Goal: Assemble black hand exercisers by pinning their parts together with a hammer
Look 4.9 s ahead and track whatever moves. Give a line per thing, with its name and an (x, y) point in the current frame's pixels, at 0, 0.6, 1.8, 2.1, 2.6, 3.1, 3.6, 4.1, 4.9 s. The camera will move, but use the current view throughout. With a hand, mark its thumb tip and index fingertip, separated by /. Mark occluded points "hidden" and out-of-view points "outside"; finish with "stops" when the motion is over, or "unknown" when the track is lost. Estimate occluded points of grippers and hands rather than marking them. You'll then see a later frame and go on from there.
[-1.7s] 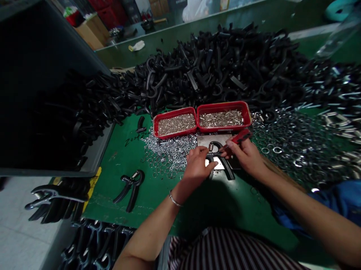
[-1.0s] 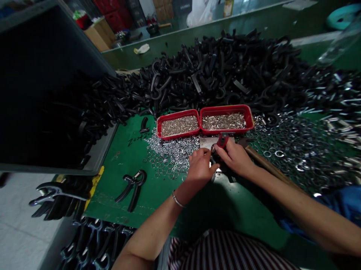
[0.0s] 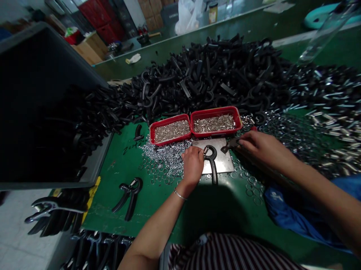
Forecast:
red-handled screwdriver: (253, 130) (254, 138) stops
wooden-handled claw hammer: (253, 160) (253, 160) (253, 160) (253, 160) (253, 160) (253, 160) (253, 160) (248, 159) (244, 160)
left hand: (202, 150)/(203, 153) (201, 153)/(202, 149) (163, 130)/(166, 131) (160, 136)/(163, 133) (200, 159)/(200, 160) (205, 158)/(204, 158) (203, 163)/(206, 157) (201, 165)/(207, 157) (165, 133)/(166, 134)
right hand: (242, 142)/(241, 141) (212, 146)/(209, 145) (180, 121)/(179, 122) (205, 141)/(207, 140) (208, 157)/(210, 157) (206, 159)/(208, 158) (208, 160)/(208, 159) (241, 162)/(236, 156) (240, 165)/(243, 170)

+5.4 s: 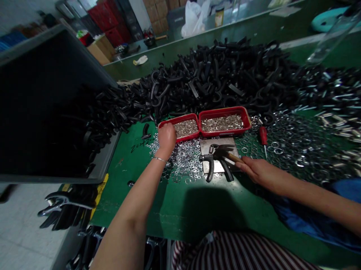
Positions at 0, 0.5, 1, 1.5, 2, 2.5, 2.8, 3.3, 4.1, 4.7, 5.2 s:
wooden-handled claw hammer: (248, 167) (255, 169) (257, 170) (257, 153) (243, 151) (259, 150) (259, 158) (232, 187) (240, 187) stops
black hand exerciser: (217, 161) (217, 160) (219, 160) (220, 160) (220, 161) (217, 163) (147, 178) (142, 189) stops
metal coil spring: hidden hidden hidden hidden hidden hidden hidden hidden hidden (285, 119) (231, 151)
left hand: (171, 128)/(172, 129) (210, 144)/(211, 145) (211, 144)/(211, 145) (216, 149)/(212, 144) (217, 164)/(216, 158) (215, 170)/(208, 170) (144, 185)/(143, 181) (166, 168)/(166, 165) (169, 161)/(167, 159) (194, 154)/(196, 149) (189, 151)/(190, 149)
right hand: (237, 164)/(244, 171) (245, 154)/(241, 163) (244, 153)/(240, 163) (247, 148)/(251, 157) (234, 150)/(239, 155) (244, 152)/(247, 152) (252, 165)/(245, 156) (226, 191)/(215, 181) (338, 121)/(351, 116) (291, 119)/(287, 116) (237, 148)/(234, 147)

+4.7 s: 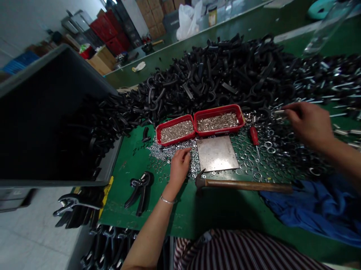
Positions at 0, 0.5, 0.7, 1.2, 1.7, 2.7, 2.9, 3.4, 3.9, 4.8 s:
metal coil spring: (278, 113) (223, 149) (219, 154) (220, 151) (211, 160) (217, 146) (222, 145) (215, 150) (213, 154) (218, 152)
short black exerciser handle: (146, 135) (146, 135) (146, 135) (146, 135) (146, 135) (146, 135) (144, 133) (143, 148) (198, 165) (195, 168)
left hand: (189, 154)/(192, 150) (185, 152)/(186, 149) (183, 151)/(182, 148) (222, 167)/(222, 165) (208, 158)/(206, 156) (151, 145)/(153, 136) (144, 144)/(148, 137) (140, 145)/(137, 140) (201, 161)/(198, 155) (194, 162)/(195, 161)
right hand: (283, 113)/(281, 111) (228, 146)/(226, 145) (220, 148)/(225, 149) (216, 146)/(230, 152) (213, 155)/(215, 157) (216, 149)/(215, 145) (220, 148)/(222, 143) (215, 149)/(217, 148) (211, 156)/(212, 153) (216, 155)/(216, 151)

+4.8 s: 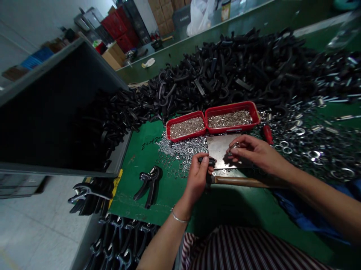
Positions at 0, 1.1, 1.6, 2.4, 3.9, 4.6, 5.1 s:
metal coil spring: (233, 148) (223, 157) (193, 149) (211, 151) (202, 145) (205, 150) (203, 148)
short black exerciser handle: (208, 164) (222, 169) (205, 160) (226, 157) (219, 161) (219, 166) (216, 161)
adjustment screw with black knob: hidden hidden hidden hidden (329, 100) (228, 158) (220, 155)
right hand: (231, 151)/(231, 147) (220, 159)/(220, 158) (234, 167)/(232, 169) (230, 163)/(229, 157) (322, 108)/(322, 111) (231, 162)/(231, 158) (221, 153)/(223, 162)

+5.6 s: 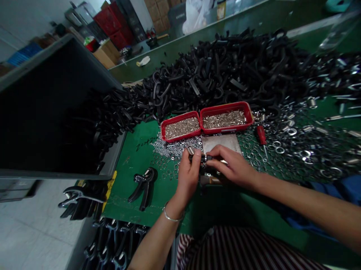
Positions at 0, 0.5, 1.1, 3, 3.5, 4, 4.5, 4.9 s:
wooden-handled claw hammer: hidden hidden hidden (283, 187) (267, 191) (273, 186) (273, 160) (272, 150)
metal coil spring: (191, 151) (193, 153) (199, 156) (229, 145) stops
short black exerciser handle: (203, 164) (204, 165) (208, 163) (222, 150) (222, 150) (222, 150) (225, 150) (225, 151)
left hand: (198, 151)/(199, 153) (201, 154)/(201, 157) (206, 156)/(207, 155) (220, 120)/(221, 121) (214, 119)/(215, 120) (216, 131)/(217, 133) (219, 142)/(219, 145) (219, 143)/(219, 146)
right hand: (208, 163)/(209, 161) (207, 161)/(210, 173) (212, 157)/(211, 178) (254, 197)/(247, 198) (277, 140)/(272, 141) (259, 194)/(255, 194) (273, 168)/(273, 167) (271, 156)/(271, 155)

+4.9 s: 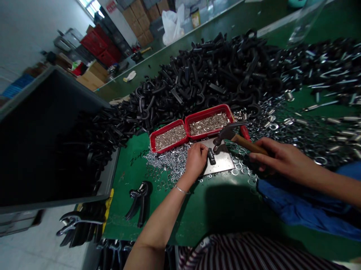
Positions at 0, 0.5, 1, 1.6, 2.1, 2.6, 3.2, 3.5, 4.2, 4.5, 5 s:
wooden-handled claw hammer: (254, 149) (248, 144) (257, 149) (268, 154) stops
metal coil spring: (216, 149) (215, 149) (216, 152) (216, 157) (214, 152) (213, 145) (211, 151) (206, 153) (207, 156) (208, 156) hidden
short black exerciser handle: (210, 156) (209, 156) (208, 159) (202, 171) (200, 157) (200, 155) (211, 175) (210, 175) (212, 175) (209, 175) hidden
long hooked black exerciser handle: hidden hidden hidden hidden (151, 125) (145, 130) (129, 145) (157, 162) (202, 162) (200, 163) (209, 180)
left hand: (205, 148)/(206, 150) (217, 166)/(206, 142) (217, 165)/(200, 139) (217, 184)/(199, 157) (148, 131)/(149, 125) unknown
right hand: (251, 156)/(253, 153) (248, 158)/(235, 139) unknown

